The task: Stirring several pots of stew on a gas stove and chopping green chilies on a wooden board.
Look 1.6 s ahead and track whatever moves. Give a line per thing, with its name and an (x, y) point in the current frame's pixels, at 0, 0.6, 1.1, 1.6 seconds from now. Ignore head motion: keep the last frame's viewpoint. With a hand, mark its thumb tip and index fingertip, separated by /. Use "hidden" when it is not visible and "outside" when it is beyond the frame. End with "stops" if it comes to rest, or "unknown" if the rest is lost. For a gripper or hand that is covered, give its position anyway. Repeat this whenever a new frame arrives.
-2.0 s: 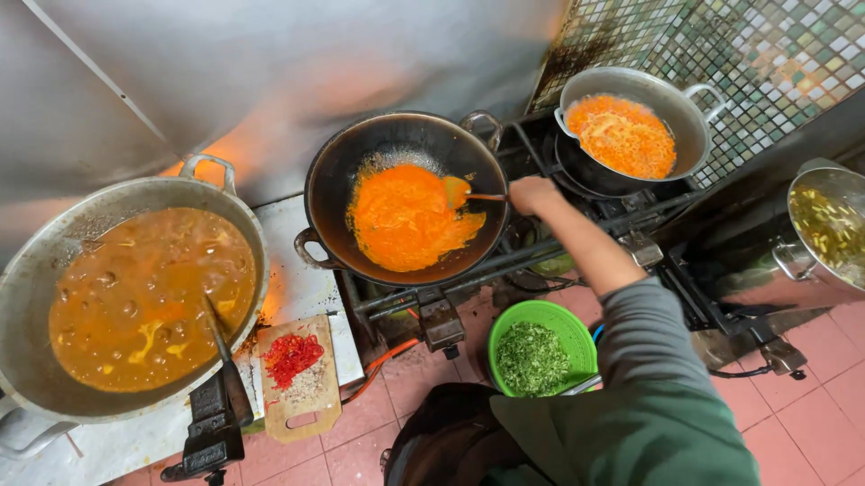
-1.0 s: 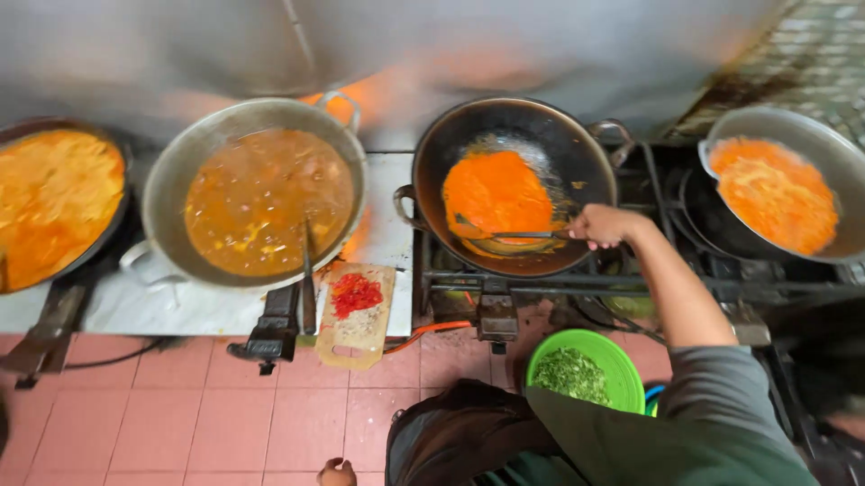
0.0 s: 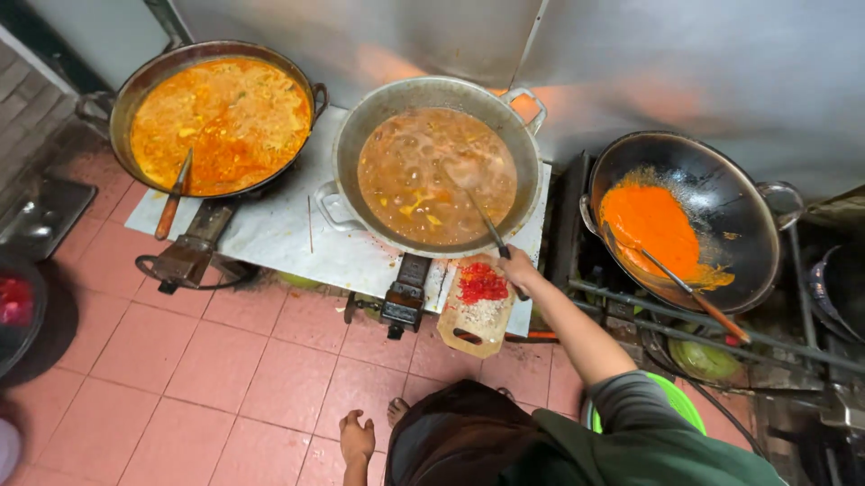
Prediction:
long spatula with black handle: (489, 227) (575, 118) (555, 93) (549, 71)
left hand: (370, 417)/(359, 407) (413, 331)/(399, 316) (423, 325)/(409, 312) (438, 318)/(423, 303)
right hand: (494, 259)/(498, 251) (630, 157)/(621, 136) (612, 141)/(597, 121) (597, 120)/(579, 103)

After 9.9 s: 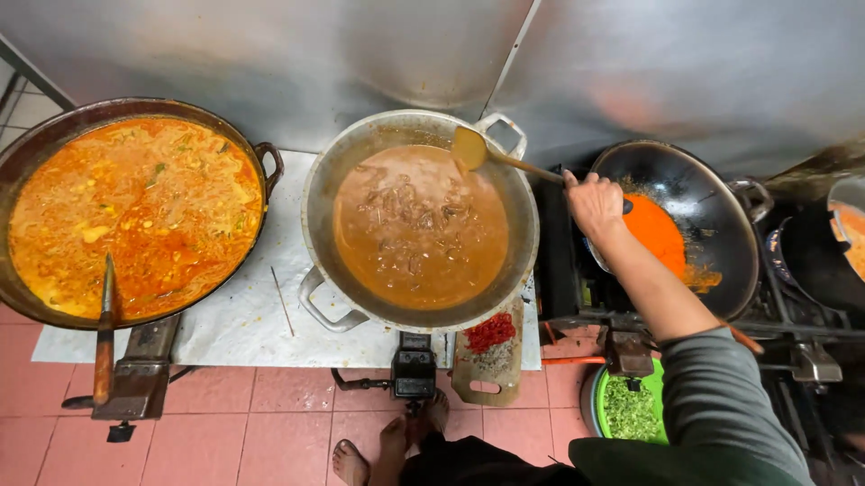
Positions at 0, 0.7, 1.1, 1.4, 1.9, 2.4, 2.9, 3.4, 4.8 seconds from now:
long spatula with black handle: (524, 166) (566, 159) (562, 194) (535, 197) (531, 167) (568, 213) (543, 223) (506, 211) (555, 222)
left hand: (406, 407)/(416, 409) (408, 399)/(409, 395) (416, 387)/(415, 385) (418, 391)/(413, 386) (421, 402)/(416, 398) (418, 411)/(414, 410) (420, 408)/(412, 407) (422, 413)/(411, 408) (373, 439)/(368, 433)
right hand: (569, 192)/(568, 171) (611, 162)/(613, 169) (598, 196)/(600, 188) (565, 204)/(568, 199) (569, 175)/(574, 167) (613, 194)/(616, 192) (576, 222)/(579, 215) (533, 221)/(538, 217) (595, 228)/(597, 223)

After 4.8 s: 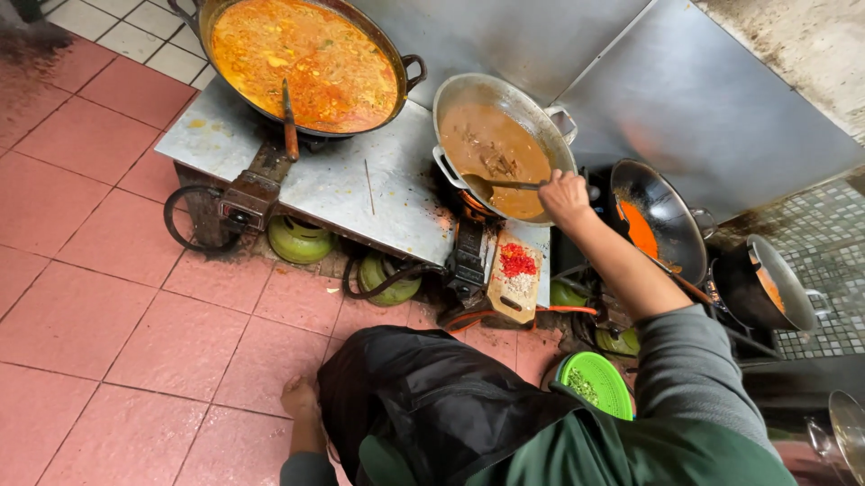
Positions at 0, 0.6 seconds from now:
long spatula with black handle: (516, 185) (505, 160)
left hand: (303, 374)/(299, 369) (295, 386)/(294, 387)
right hand: (552, 196)/(554, 192) (543, 175)/(546, 174)

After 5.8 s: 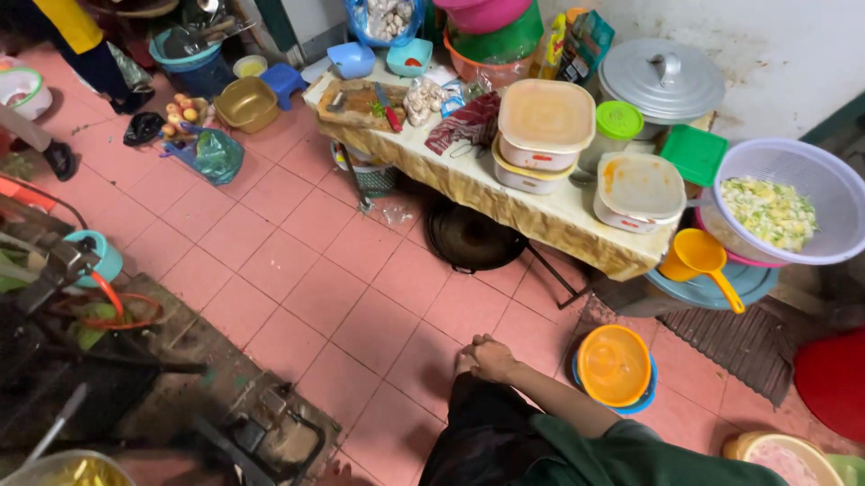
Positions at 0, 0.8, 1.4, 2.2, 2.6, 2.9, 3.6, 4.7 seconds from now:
kitchen knife with red handle: (387, 107) (341, 18) outside outside outside outside outside outside
bunch of green leaves: hidden (328, 32) (350, 60) (324, 22) (325, 23) (324, 22) (344, 43) (345, 44)
left hand: (344, 438)/(336, 435) (274, 155)/(266, 152) (339, 69)/(342, 67) (324, 40)/(328, 37) (324, 37)/(328, 37) (326, 34)/(326, 34) (344, 53)/(345, 47) (348, 49)/(349, 48)
right hand: (475, 369)/(467, 354) (363, 103)/(371, 83) (370, 78)/(378, 79) (328, 31)/(333, 37) (329, 31)/(333, 36) (327, 30)/(331, 33) (348, 46)/(351, 52) (346, 50)/(352, 55)

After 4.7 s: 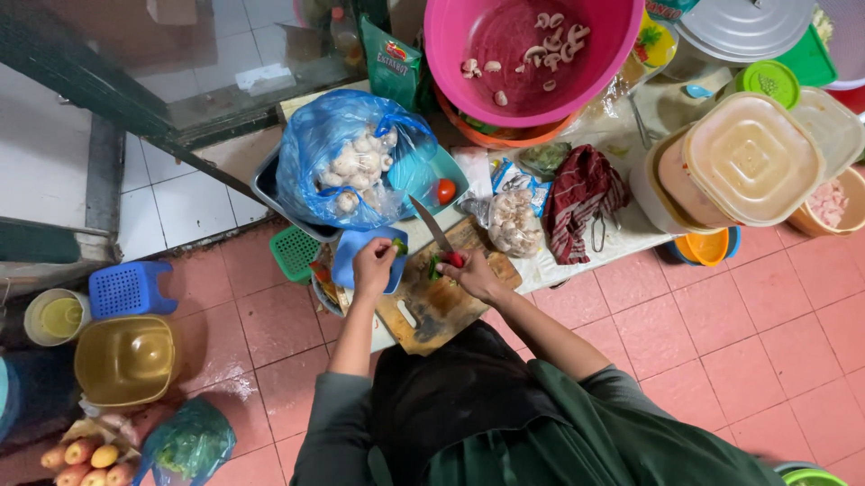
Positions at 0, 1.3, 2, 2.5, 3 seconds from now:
kitchen knife with red handle: (437, 232) (450, 227) (457, 229) stops
left hand: (395, 249)/(392, 246) (417, 259)/(417, 254) (390, 252)/(390, 241) (386, 248)/(389, 244) (362, 256)/(372, 244)
right hand: (437, 266)/(441, 262) (441, 262)/(454, 268) (451, 266)/(459, 271) (451, 266)/(467, 273) (452, 269)/(467, 276)

